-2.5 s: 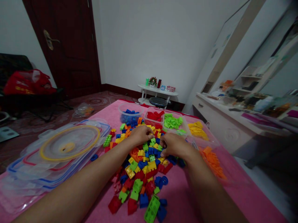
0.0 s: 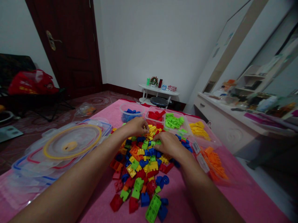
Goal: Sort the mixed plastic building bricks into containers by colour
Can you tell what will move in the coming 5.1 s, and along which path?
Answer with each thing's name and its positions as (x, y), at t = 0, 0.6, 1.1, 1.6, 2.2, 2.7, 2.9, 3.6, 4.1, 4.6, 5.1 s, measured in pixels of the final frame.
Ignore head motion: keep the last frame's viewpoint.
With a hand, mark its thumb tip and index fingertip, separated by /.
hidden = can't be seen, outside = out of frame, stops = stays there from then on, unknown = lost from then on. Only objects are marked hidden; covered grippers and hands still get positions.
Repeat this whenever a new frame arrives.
small green brick: (145, 146) (145, 146) (146, 145) (156, 134) (162, 129) (164, 127) (164, 127) (163, 125) (163, 126) (164, 124) hidden
small yellow brick: hidden hidden hidden hidden hidden (159, 126) (157, 125) (157, 125) (157, 126) (158, 125) (176, 119)
left hand: (146, 132)/(147, 132) (156, 130)/(157, 130) (140, 143)/(151, 146) (155, 135)/(156, 136) (157, 138)/(156, 134) (160, 127)/(161, 123) (161, 126)/(161, 123) (161, 126)/(157, 124) (162, 130)/(159, 129) (163, 127)/(162, 127) (163, 128)/(161, 129)
right hand: (156, 146)/(153, 141) (154, 131)/(155, 121) (170, 130)/(171, 128) (160, 136)/(158, 133) (161, 129)/(160, 128) (163, 125)/(163, 126) (162, 126)/(161, 125) (157, 127)/(155, 122) (157, 127)/(155, 127) (159, 125)/(157, 125) (176, 120)/(177, 116)

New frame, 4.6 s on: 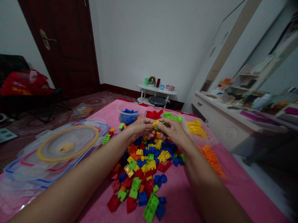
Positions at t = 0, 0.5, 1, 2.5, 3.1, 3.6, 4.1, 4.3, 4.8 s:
small yellow brick: (156, 124) (174, 117) hidden hidden hidden hidden hidden hidden hidden
left hand: (160, 126)/(159, 126) (160, 127)/(158, 129) (160, 128)/(158, 129) (152, 123)/(153, 127) (152, 128)/(152, 132) stops
right hand: (156, 124)/(155, 124) (173, 119)/(174, 115) (174, 130)/(175, 130) (159, 139)/(158, 134) (172, 124)/(170, 120) (187, 115)/(188, 113) (174, 166)/(177, 149) (185, 164)/(188, 151) (180, 143)/(180, 139)

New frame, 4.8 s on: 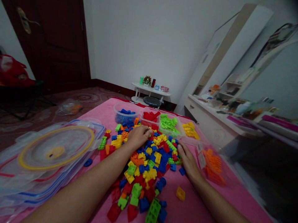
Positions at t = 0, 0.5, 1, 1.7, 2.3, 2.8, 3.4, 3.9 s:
clear container of orange bricks: (212, 165) (212, 165) (212, 165) (212, 165) (206, 160) (214, 186) (217, 196) (217, 196)
left hand: (151, 130)/(150, 133) (144, 120)/(148, 124) (143, 119)/(148, 124) (141, 118)/(146, 123) (142, 119)/(148, 126) (155, 126)/(157, 128) (128, 110)/(133, 111) (128, 100)/(135, 100)
right hand: (178, 146)/(177, 141) (157, 131)/(152, 126) (165, 222)/(180, 176) (159, 159)/(159, 134) (196, 165)/(194, 162) (172, 175)/(172, 165) (133, 164)/(133, 151) (90, 184)/(87, 168)

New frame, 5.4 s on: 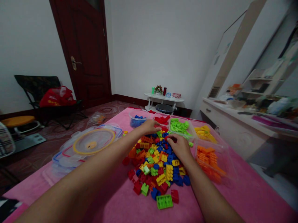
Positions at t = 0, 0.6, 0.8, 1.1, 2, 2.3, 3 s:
left hand: (161, 130)/(161, 128) (165, 143)/(168, 137) (180, 184)/(186, 164) (182, 191)/(186, 172) (162, 132)/(165, 130) (156, 132)/(159, 130) (156, 139)/(158, 139)
right hand: (168, 138)/(166, 137) (166, 154)/(164, 153) (169, 140)/(169, 145) (172, 131)/(171, 134) (141, 172)/(139, 167) (165, 144)/(164, 142) (157, 162)/(156, 161)

